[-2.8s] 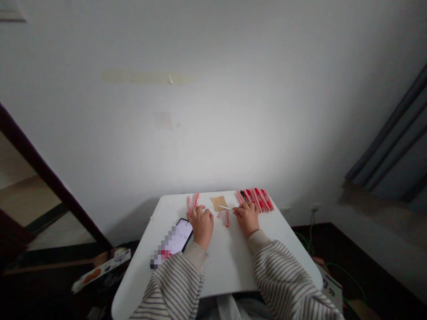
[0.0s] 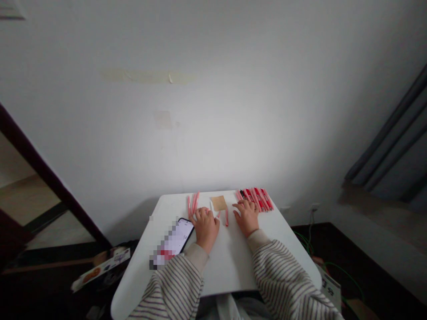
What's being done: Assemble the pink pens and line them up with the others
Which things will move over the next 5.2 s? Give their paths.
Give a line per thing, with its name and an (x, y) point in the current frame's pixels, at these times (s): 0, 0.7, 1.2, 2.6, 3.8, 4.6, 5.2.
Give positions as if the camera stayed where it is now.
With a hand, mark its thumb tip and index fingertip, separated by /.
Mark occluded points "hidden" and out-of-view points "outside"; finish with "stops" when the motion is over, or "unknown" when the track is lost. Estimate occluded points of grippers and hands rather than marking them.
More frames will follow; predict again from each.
right hand: (236, 211)/(233, 205) (236, 211)/(233, 206) (234, 214)/(232, 212) (225, 215)/(221, 213) (224, 214)/(221, 214) (225, 216)/(220, 215) (227, 209)/(224, 206)

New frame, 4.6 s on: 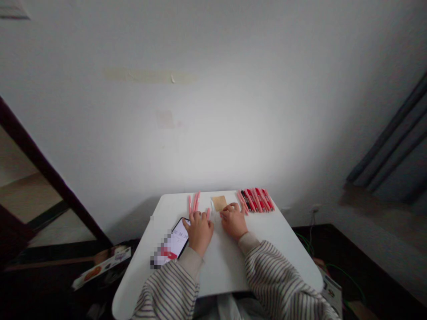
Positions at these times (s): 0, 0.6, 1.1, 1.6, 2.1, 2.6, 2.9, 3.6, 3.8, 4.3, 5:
left hand: (208, 222)/(207, 214) (209, 221)/(209, 212) (220, 216)/(217, 215) stops
right hand: (224, 217)/(219, 216) (227, 210)/(224, 207) (230, 208)/(228, 209) (231, 209)/(229, 208) (229, 212)/(226, 209) (227, 214)/(223, 209) (227, 214)/(223, 210) (227, 215)/(224, 213) stops

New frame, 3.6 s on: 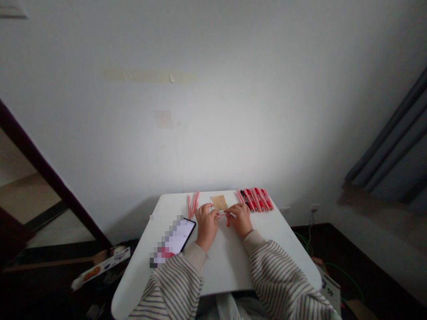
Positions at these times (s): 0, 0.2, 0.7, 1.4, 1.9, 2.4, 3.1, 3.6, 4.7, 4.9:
pink pen barrel: (228, 220) (228, 220) (228, 220) (228, 220) (228, 220) (228, 220) (228, 220) (225, 219) (227, 211) (225, 208)
right hand: (227, 214)/(224, 212) (226, 214)/(223, 214) (226, 213)/(223, 213) (226, 213)/(224, 213) (226, 213)/(224, 213) (226, 213)/(224, 212) (231, 212)/(226, 210) (230, 214)/(224, 213) (233, 210)/(229, 209) (235, 208)/(231, 207)

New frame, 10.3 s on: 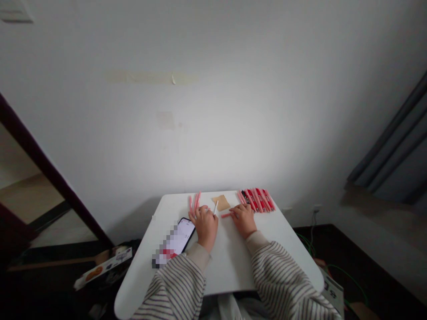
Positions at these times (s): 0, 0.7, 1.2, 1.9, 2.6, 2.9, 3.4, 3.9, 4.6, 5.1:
white pen refill: (216, 207) (222, 208) (224, 210) stops
left hand: (212, 216)/(213, 213) (217, 215)/(217, 215) (222, 215)/(222, 215) (214, 214)/(214, 213) (213, 214)/(212, 215) (214, 213)/(214, 214) (214, 213)/(215, 213) (215, 214)/(217, 213) (217, 215)/(219, 215) (217, 213)/(217, 210)

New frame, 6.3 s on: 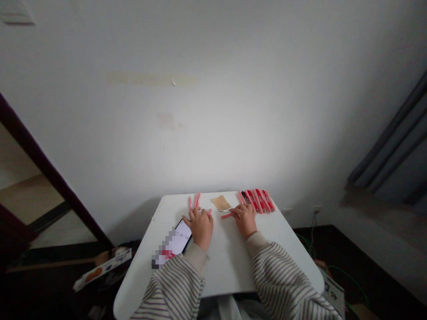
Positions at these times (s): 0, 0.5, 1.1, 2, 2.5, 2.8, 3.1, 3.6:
pink pen grip section: (209, 212) (214, 210) (216, 211) stops
left hand: (209, 214)/(206, 214) (211, 213)/(211, 212) (212, 214)/(213, 211) (218, 215)/(219, 214) stops
right hand: (232, 213)/(229, 211) (233, 211)/(229, 209) (232, 212)/(229, 210) (229, 215)/(226, 211) (233, 211)/(231, 210) (230, 213)/(227, 212) (230, 212)/(227, 212) (236, 211)/(233, 203)

